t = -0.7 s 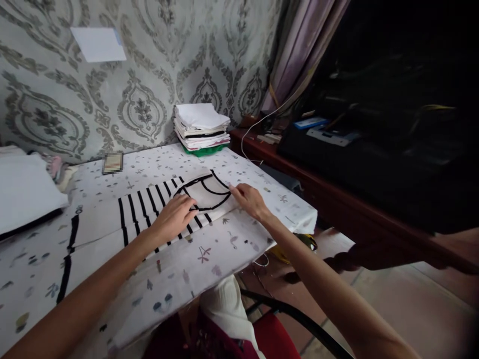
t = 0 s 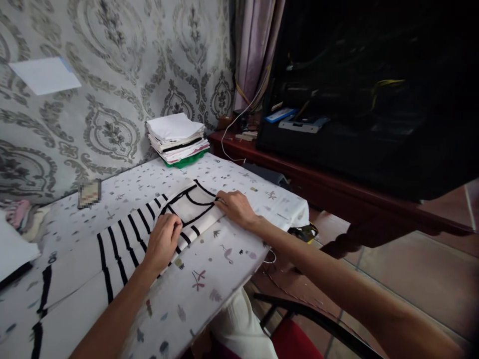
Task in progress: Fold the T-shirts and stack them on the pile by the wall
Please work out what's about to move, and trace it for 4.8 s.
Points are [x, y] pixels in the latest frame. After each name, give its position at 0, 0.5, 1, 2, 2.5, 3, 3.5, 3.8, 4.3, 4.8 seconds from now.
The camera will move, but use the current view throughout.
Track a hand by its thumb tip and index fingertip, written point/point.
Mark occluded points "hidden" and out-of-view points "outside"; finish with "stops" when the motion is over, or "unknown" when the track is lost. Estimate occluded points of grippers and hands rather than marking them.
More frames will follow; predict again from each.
white top with black stripes: [142, 244] [142, 249] [150, 243] [145, 247] [146, 239] [111, 269] [111, 271] [96, 279] [118, 262] [119, 263]
left hand: [179, 223]/[180, 229] [146, 205]/[154, 205] [170, 230]/[163, 213] [188, 180]/[194, 177] [174, 179]/[179, 177] [110, 222]/[117, 221] [104, 232]/[116, 229] [117, 236]/[125, 221] [142, 268]/[133, 239] [137, 258]/[125, 227]
right hand: [216, 201]/[216, 201] [214, 197]/[212, 191] [180, 248]/[169, 230] [224, 208]/[227, 206] [212, 204]/[216, 203] [150, 265]/[144, 273] [134, 283]/[137, 279] [123, 291]/[135, 287] [144, 214]/[144, 205] [153, 208]/[155, 199]

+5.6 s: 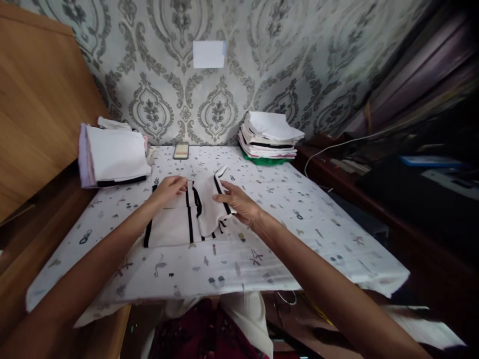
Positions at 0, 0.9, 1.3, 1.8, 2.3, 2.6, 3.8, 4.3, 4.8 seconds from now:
white top with black stripes: [191, 209] [162, 204] [163, 205] [171, 204] [167, 201] [162, 201] [213, 201] [358, 110] [305, 104]
left hand: [190, 177]/[190, 183] [164, 186]/[159, 186] [177, 197]/[186, 191] [192, 183]/[197, 178] [192, 240]/[203, 223] [186, 231]/[197, 230] unknown
right hand: [212, 197]/[208, 183] [135, 226]/[140, 205] [137, 245]/[139, 223] [132, 256]/[137, 226] [187, 186]/[183, 186] [188, 197]/[189, 190] [228, 222]/[225, 205] [307, 157]/[303, 148] [306, 108]/[306, 110]

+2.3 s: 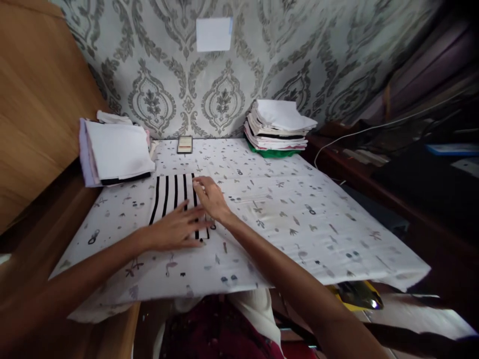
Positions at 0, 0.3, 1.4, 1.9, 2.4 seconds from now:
white top with black stripes: [178, 202] [174, 203] [231, 202] [419, 88] [325, 87]
left hand: [202, 238]/[212, 220] [198, 231]/[208, 229] unknown
right hand: [195, 182]/[190, 182] [196, 194]/[196, 186] [240, 220]/[235, 202] [325, 147]/[321, 137] [321, 92]/[320, 94]

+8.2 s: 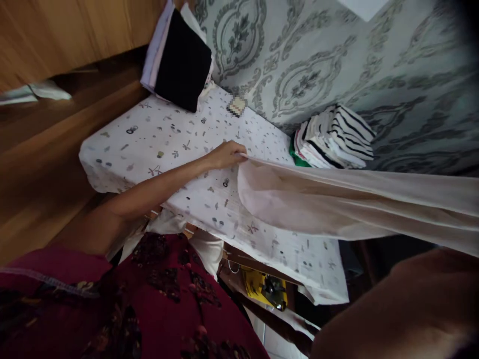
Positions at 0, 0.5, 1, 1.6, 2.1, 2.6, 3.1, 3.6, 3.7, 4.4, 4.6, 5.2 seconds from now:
plain white T-shirt: [352, 201] [326, 151] [239, 174] [235, 177] [253, 179] [227, 187] [232, 172] [229, 175] [233, 169] [249, 165] [247, 171] [245, 175]
left hand: [247, 159]/[239, 162] outside/[229, 60] [240, 64]/[227, 75] [183, 153]/[173, 148] [156, 158]/[148, 163] [176, 128]/[180, 132] [202, 71]/[203, 76] [202, 98]/[205, 95] [194, 114]/[191, 108] [149, 154]/[145, 162] [158, 150]/[151, 156] [288, 169]/[288, 171]

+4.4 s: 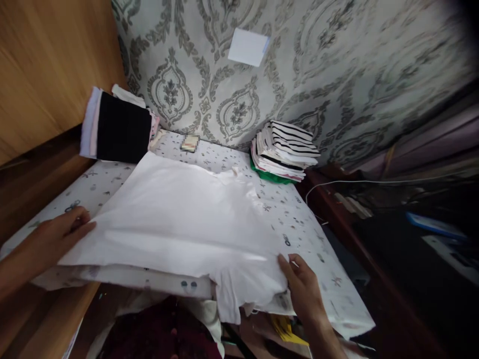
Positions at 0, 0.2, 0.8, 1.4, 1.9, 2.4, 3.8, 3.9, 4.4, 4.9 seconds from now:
plain white T-shirt: [183, 221] [183, 227] [184, 226] [197, 226] [202, 232] [195, 232] [195, 215] [196, 216] [194, 220] [192, 222]
left hand: [94, 227]/[94, 235] [104, 219]/[102, 225] [251, 190]/[254, 190] [253, 186]/[261, 184] [210, 171]/[211, 167] [190, 159]/[192, 159] [151, 231]/[158, 212] [165, 247]/[174, 228] [225, 295]/[230, 298] [218, 304]/[221, 303]
right hand: [277, 254]/[281, 267] [271, 262]/[274, 269] [272, 261]/[268, 266] [289, 250]/[290, 247] [249, 182]/[242, 172] unknown

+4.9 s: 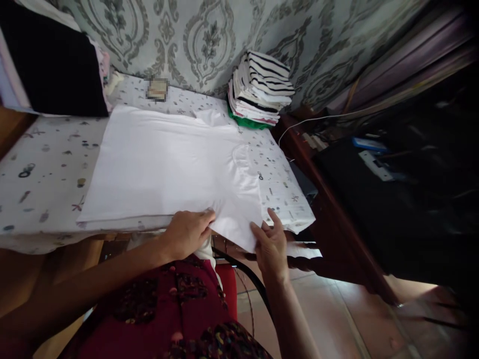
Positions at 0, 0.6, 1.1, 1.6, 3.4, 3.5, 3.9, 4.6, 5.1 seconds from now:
plain white T-shirt: [174, 170] [175, 168] [175, 182] [179, 181] [167, 183] [170, 186] [184, 181] [183, 186] [181, 184]
left hand: [207, 227]/[210, 226] [211, 208]/[215, 200] [141, 112]/[145, 110] [134, 107]/[136, 110] [124, 121]/[126, 123] [123, 124]/[124, 123] [115, 134]/[117, 141] [108, 119]/[111, 123] [136, 141]/[132, 129]
right hand: [251, 221]/[266, 209] [254, 203]/[252, 197] [221, 115]/[221, 115] [214, 110]/[215, 109] [247, 139]/[248, 142] unknown

